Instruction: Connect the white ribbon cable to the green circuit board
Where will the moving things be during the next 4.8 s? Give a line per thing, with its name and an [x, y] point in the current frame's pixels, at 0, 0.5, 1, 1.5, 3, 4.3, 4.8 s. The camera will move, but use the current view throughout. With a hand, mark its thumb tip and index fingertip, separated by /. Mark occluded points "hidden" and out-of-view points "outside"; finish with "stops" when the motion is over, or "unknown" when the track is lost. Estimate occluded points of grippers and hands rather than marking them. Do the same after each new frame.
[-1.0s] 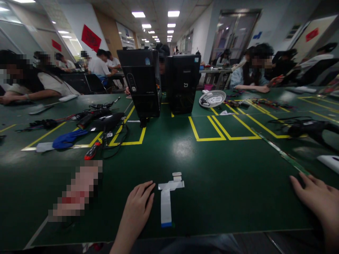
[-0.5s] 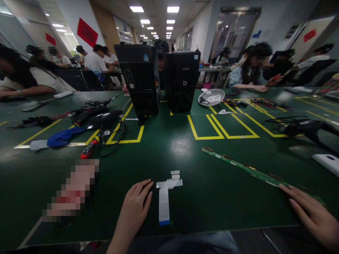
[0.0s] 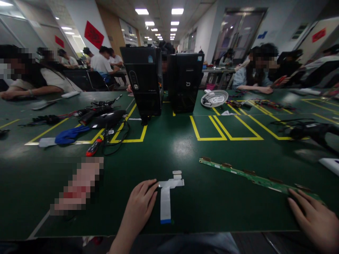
long green circuit board: [252, 179] [206, 158] [170, 164] [169, 165] [165, 169] stops
white ribbon cable with blue tip: [166, 194] [170, 194] [172, 197] stops
left hand: [155, 192]/[160, 183] [180, 202]/[183, 186] [181, 207]/[186, 190] [180, 201]/[183, 184] [187, 204]/[187, 184] [185, 201]/[186, 183] [187, 201]/[186, 182]
right hand: [288, 201]/[284, 187] [230, 167]/[231, 160] [194, 180]/[195, 165] [196, 182]/[191, 169] [194, 188]/[187, 173] stops

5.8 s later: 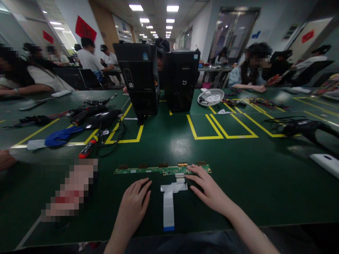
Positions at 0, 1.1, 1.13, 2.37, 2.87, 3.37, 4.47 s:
long green circuit board: [162, 170] [182, 167] [186, 167] [283, 156] [285, 155] [287, 158] [287, 158]
white ribbon cable with blue tip: [169, 198] [184, 194] [187, 192] [271, 160] [273, 160] hidden [163, 198]
right hand: [192, 187]/[185, 177] [201, 204]/[195, 180] [204, 203]/[198, 180] [286, 171]/[291, 169] [289, 170]/[291, 169] unknown

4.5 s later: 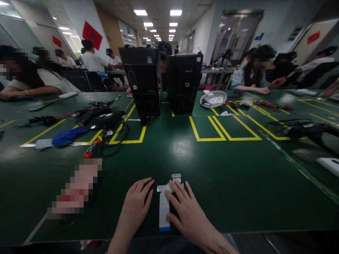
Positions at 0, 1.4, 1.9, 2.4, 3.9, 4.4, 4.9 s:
long green circuit board: [292, 162] [292, 162] [248, 162] [180, 163] [164, 172] stops
white ribbon cable with blue tip: [165, 199] [165, 198] [165, 198] [165, 198] [172, 201] stops
left hand: [151, 190]/[155, 181] [151, 190]/[154, 180] [151, 190]/[154, 181] [151, 190]/[154, 180] [186, 209]/[186, 187] [189, 210]/[187, 186] [189, 208]/[187, 186]
right hand: [169, 216]/[163, 192] [291, 179]/[305, 181] [263, 186]/[263, 173] [203, 186]/[199, 169] [192, 191]/[186, 175] stops

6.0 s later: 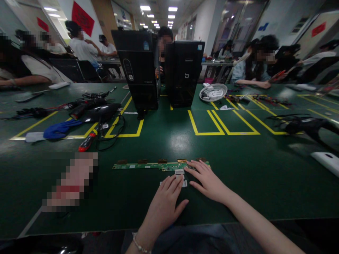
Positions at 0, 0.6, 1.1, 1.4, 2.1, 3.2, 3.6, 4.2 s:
left hand: [186, 200]/[185, 179] [185, 200]/[185, 180] [185, 198]/[185, 179] [185, 197]/[184, 178] [182, 194]/[185, 177] [189, 195]/[184, 176] [184, 190]/[185, 177] [151, 186]/[155, 180]

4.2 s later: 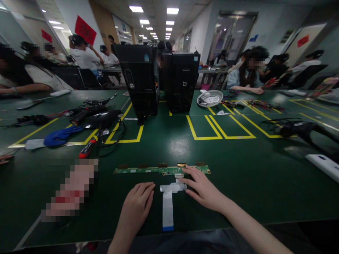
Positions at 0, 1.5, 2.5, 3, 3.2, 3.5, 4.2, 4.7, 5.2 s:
long green circuit board: [162, 170] hidden [281, 156] stops
white ribbon cable with blue tip: [168, 198] hidden [268, 158] [269, 162] [269, 162] [267, 164] [176, 192] [163, 197] [163, 197]

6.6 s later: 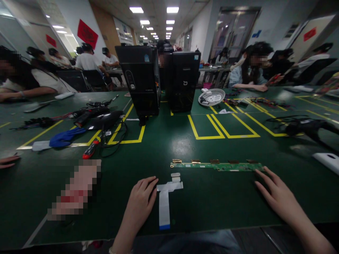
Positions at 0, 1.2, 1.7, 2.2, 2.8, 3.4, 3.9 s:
long green circuit board: [216, 166] [187, 163] [164, 165] [164, 166] [163, 165] [163, 169] [162, 168]
left hand: [155, 189]/[158, 180] [155, 188]/[159, 180] [160, 190]/[164, 181] [183, 194]/[185, 180] [184, 195]/[185, 181] stops
right hand: [257, 182]/[256, 170] [214, 178]/[216, 165] [193, 186]/[192, 170] [194, 186]/[191, 173] [195, 172]/[187, 164] [193, 183]/[185, 171] [192, 183]/[185, 170]

